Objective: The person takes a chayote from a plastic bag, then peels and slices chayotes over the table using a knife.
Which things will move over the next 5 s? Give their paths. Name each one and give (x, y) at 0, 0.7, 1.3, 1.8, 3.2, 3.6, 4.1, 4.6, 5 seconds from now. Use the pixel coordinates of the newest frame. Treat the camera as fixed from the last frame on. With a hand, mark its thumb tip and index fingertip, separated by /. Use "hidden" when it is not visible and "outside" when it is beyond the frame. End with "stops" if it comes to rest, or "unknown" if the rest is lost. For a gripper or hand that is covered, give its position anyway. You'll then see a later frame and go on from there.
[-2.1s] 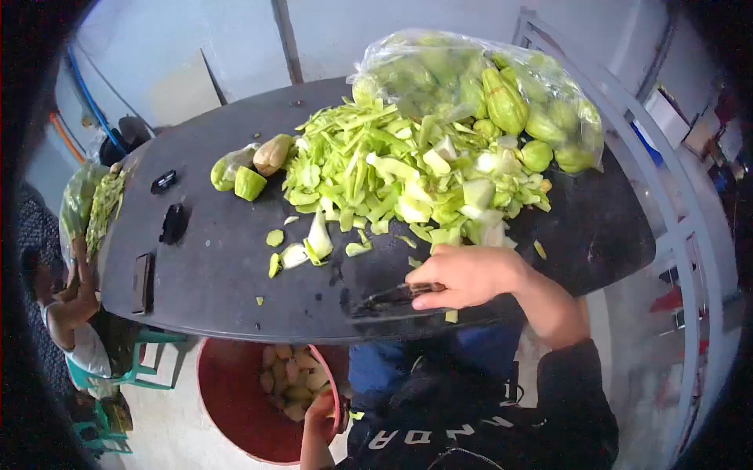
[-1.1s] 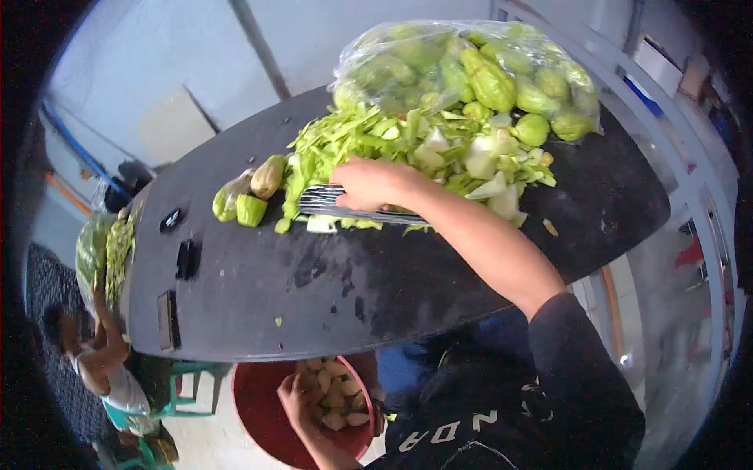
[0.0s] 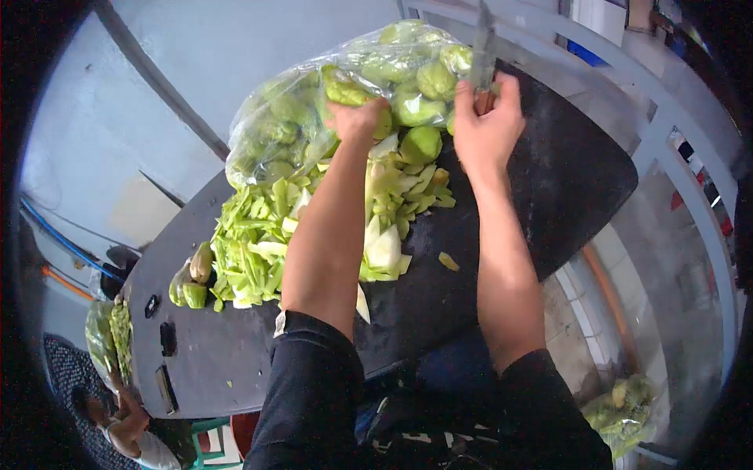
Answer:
cleaver with striped blade: (484, 53) (234, 256) (217, 296) (270, 181) (285, 203) (242, 278) (259, 260) (283, 197) (238, 305)
large green chayote: (353, 99) (226, 240) (217, 260) (226, 279) (229, 283) (230, 270) (234, 280) (221, 280) (231, 265)
left hand: (381, 103)/(331, 105) (246, 276)/(219, 229) (209, 283)/(211, 257) (219, 288)/(226, 258) (227, 304)/(231, 263) (238, 288)/(233, 259) (240, 299)/(240, 263) (231, 298)/(222, 261) (236, 285)/(229, 258)
right hand: (464, 84)/(484, 79) (273, 268)/(276, 252) (243, 290)/(244, 291) (303, 199)/(300, 186) (307, 215)/(307, 200) (279, 275)/(269, 271) (290, 258)/(281, 249) (304, 213)/(305, 202) (270, 300)/(264, 299)

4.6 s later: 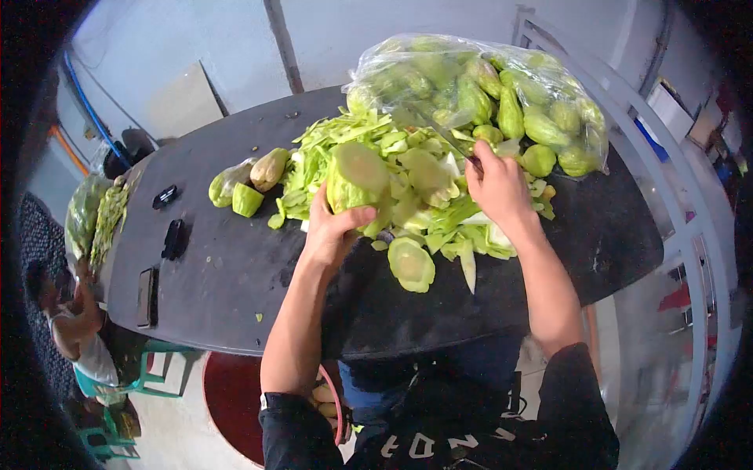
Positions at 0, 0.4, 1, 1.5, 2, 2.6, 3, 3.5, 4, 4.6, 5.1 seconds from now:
cleaver with striped blade: (454, 142) (377, 224) (383, 218) (430, 143) (439, 142) (385, 198) (386, 200) (384, 214) (401, 187) (382, 217) (433, 156)
large green chayote: (358, 188) (361, 179) (368, 179) (371, 198) (351, 187) (353, 175) (371, 167) (381, 181) (372, 187) (366, 174) (368, 182)
left hand: (373, 213)/(359, 169) (370, 201)/(350, 172) (371, 204)/(355, 173) (372, 222)/(373, 174) (357, 207)/(359, 168) (325, 176)/(339, 165) (343, 192)/(352, 169) (394, 216)/(382, 183) (387, 216)/(377, 172) (369, 202)/(344, 164) (377, 225)/(363, 161)
right hand: (468, 166)/(476, 157) (422, 232)/(432, 227) (428, 221)/(436, 220) (460, 174)/(465, 162) (461, 175)/(470, 165) (426, 220)/(435, 212) (435, 217)/(435, 210) (432, 218)/(432, 216) (445, 201)/(446, 202) (432, 224)/(434, 220) (464, 179)/(467, 171)

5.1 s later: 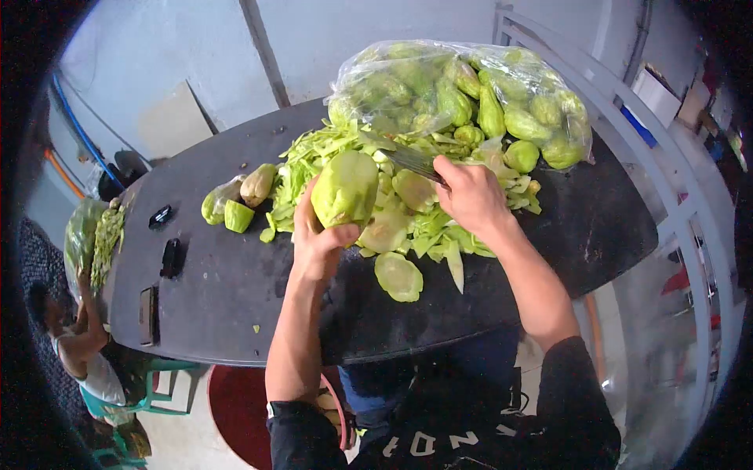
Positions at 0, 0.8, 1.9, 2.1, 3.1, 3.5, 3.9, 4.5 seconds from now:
cleaver with striped blade: (411, 161) (356, 233) (359, 235) (357, 236) (407, 160) (400, 163) (360, 215) (369, 207)
large green chayote: (346, 192) (334, 186) (342, 184) (342, 184) (333, 187) (327, 183) (324, 183) (330, 184)
left hand: (357, 232)/(342, 172) (312, 209)/(331, 198) (304, 210)/(344, 194) (301, 212)/(338, 194) (302, 182)/(332, 167) (308, 183)/(326, 168) (312, 200)/(322, 179) (343, 210)/(327, 178)
right hand: (442, 181)/(445, 173) (409, 236)/(405, 221) (412, 244)/(409, 227) (413, 246)/(410, 229) (435, 185)/(444, 178) (430, 189)/(439, 181) (401, 227)/(409, 218) (401, 229)/(423, 227)

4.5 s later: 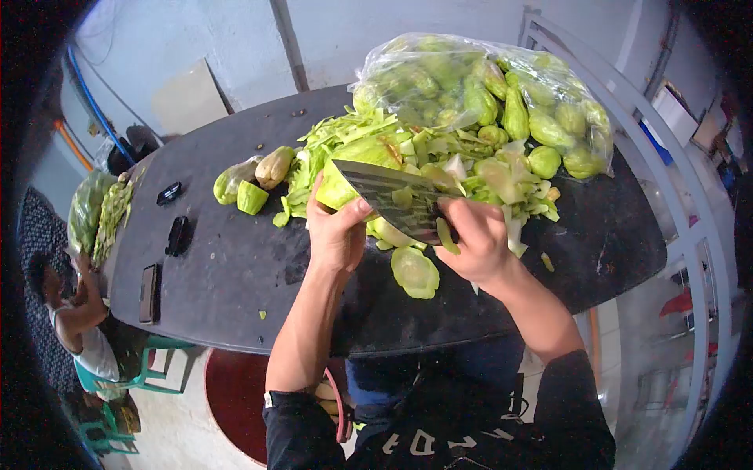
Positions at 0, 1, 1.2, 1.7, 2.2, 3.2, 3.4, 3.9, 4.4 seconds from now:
cleaver with striped blade: (398, 199) (379, 223) (388, 202) (376, 222) (401, 174) (382, 203) (404, 172) (411, 170) (357, 239)
large green chayote: (356, 172) (346, 173) (364, 179) (368, 180) (361, 195) (346, 193) (354, 196) (351, 195) (344, 193)
left hand: (369, 200)/(353, 165) (321, 174)/(362, 164) (340, 179)/(370, 173) (333, 174)/(376, 171) (327, 171)/(362, 164) (310, 180)/(350, 164) (311, 182)/(351, 164) (305, 179)/(354, 158) (303, 187)/(357, 170)
right hand: (429, 224)/(453, 224) (424, 238)/(425, 222) (426, 227)/(431, 211) (424, 229)/(423, 219) (436, 212)/(442, 198) (424, 226)/(429, 221) (436, 206)/(442, 195) (442, 202)/(450, 191) (408, 239)/(405, 233)

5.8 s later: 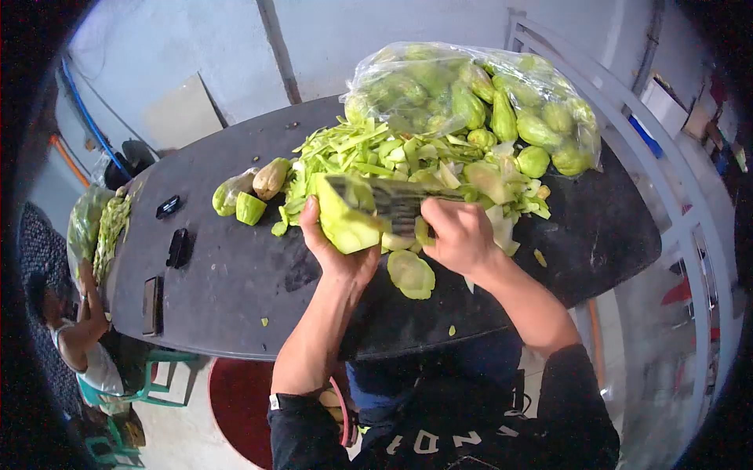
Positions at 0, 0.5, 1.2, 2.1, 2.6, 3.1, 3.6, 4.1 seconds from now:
cleaver with striped blade: (388, 203) (381, 214) (359, 245) (369, 233) (368, 236) (379, 229) (384, 207) (393, 184)
large green chayote: (348, 213) (340, 204) (340, 200) (341, 202) (340, 201) (346, 203) (340, 208) (338, 208)
right hand: (425, 223)/(431, 216) (418, 227)/(426, 218) (402, 243)/(402, 236) (416, 239)/(420, 233) (410, 240)/(418, 234) (420, 240)/(424, 225) (418, 224)/(425, 215) (430, 205)/(439, 200)

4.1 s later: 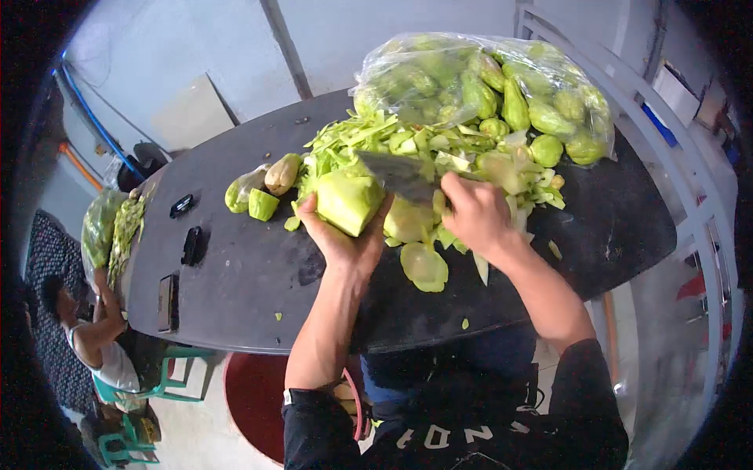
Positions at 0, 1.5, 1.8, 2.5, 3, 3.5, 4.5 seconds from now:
cleaver with striped blade: (402, 176) (392, 187) (420, 163) (364, 246) (385, 212) (397, 186) (391, 204)
large green chayote: (348, 202) (348, 198) (351, 195) (348, 199) (330, 200) (344, 200) (345, 191)
left hand: (307, 191)/(340, 168) (311, 185)/(345, 162) (311, 183)/(360, 160) (306, 205)/(356, 172) (292, 199)/(331, 166) (303, 194)/(336, 166) (315, 191)/(346, 167)
right hand: (441, 197)/(449, 191) (435, 207)/(440, 194) (460, 192)/(463, 177) (407, 242)/(408, 234) (426, 224)/(430, 218) (436, 209)/(442, 198) (436, 211)/(443, 209)

